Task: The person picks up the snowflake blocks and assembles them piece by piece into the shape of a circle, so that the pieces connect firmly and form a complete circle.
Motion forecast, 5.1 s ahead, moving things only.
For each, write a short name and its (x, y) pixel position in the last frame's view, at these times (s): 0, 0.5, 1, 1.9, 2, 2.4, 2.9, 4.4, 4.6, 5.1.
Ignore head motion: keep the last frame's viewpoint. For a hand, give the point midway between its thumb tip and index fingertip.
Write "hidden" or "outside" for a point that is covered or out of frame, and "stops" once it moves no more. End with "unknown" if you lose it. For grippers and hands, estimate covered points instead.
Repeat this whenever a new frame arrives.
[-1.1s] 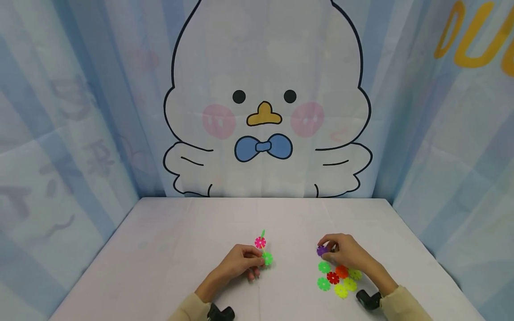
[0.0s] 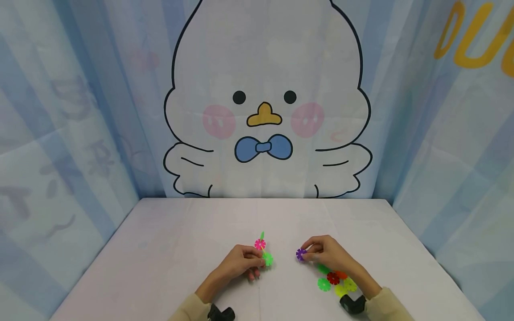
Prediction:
purple snowflake block: (301, 254) (292, 257) (282, 260) (277, 260) (277, 260) (275, 260) (273, 259) stops
right hand: (302, 253) (295, 256) (286, 260) (281, 260) (281, 261) (279, 262) (277, 261) (273, 260) stops

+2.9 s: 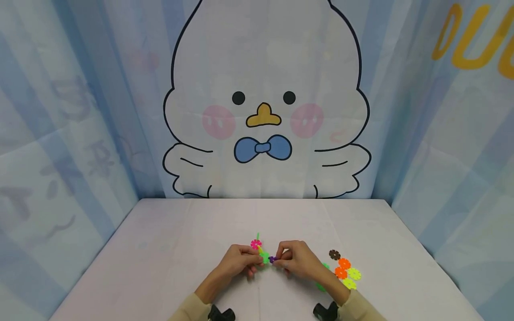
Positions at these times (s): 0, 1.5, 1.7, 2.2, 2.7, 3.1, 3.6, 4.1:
right hand: (276, 262) (273, 260) (274, 258) (274, 258) (290, 255) (310, 253) (328, 252) (332, 254)

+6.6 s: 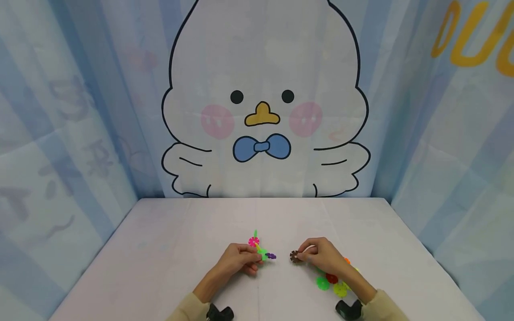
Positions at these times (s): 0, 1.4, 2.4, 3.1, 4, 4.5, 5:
brown snowflake block: (295, 257) (279, 258) stops
right hand: (299, 254) (285, 256) (280, 258) stops

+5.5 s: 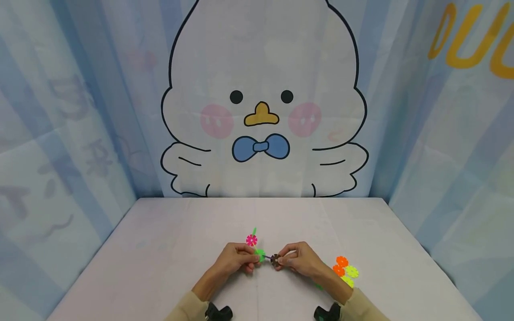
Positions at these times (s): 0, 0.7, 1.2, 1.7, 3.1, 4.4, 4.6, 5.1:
pink, yellow and green snowflake block chain: (255, 248) (256, 247) (258, 236) stops
purple snowflake block: (267, 258) (267, 258) (264, 251) (260, 249) stops
green snowflake block: hidden (323, 264) (323, 264) (323, 264) (321, 266) (310, 264) (302, 263) (284, 259)
right hand: (278, 258) (278, 259) (275, 255) (273, 256) (318, 266) (313, 262) (305, 261) (288, 258)

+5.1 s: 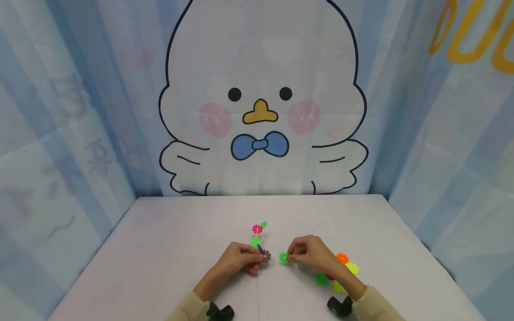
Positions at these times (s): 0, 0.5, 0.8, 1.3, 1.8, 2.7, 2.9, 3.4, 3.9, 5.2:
green snowflake block: (284, 258) (276, 258) (273, 256) stops
right hand: (289, 256) (280, 256) (278, 255) (277, 256) (275, 257) (292, 259) (304, 265) (318, 277) (318, 279) (320, 273)

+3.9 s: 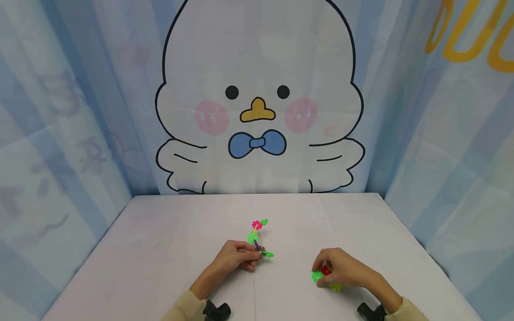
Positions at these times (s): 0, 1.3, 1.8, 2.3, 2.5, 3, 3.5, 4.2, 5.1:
green snowflake block: (317, 277) (318, 274) (303, 264) (287, 259) (283, 258) (279, 259) (276, 261) (275, 262) (272, 263)
right hand: (315, 277) (317, 271) (304, 260) (289, 255) (285, 254) (282, 255) (280, 257) (278, 258) (275, 260)

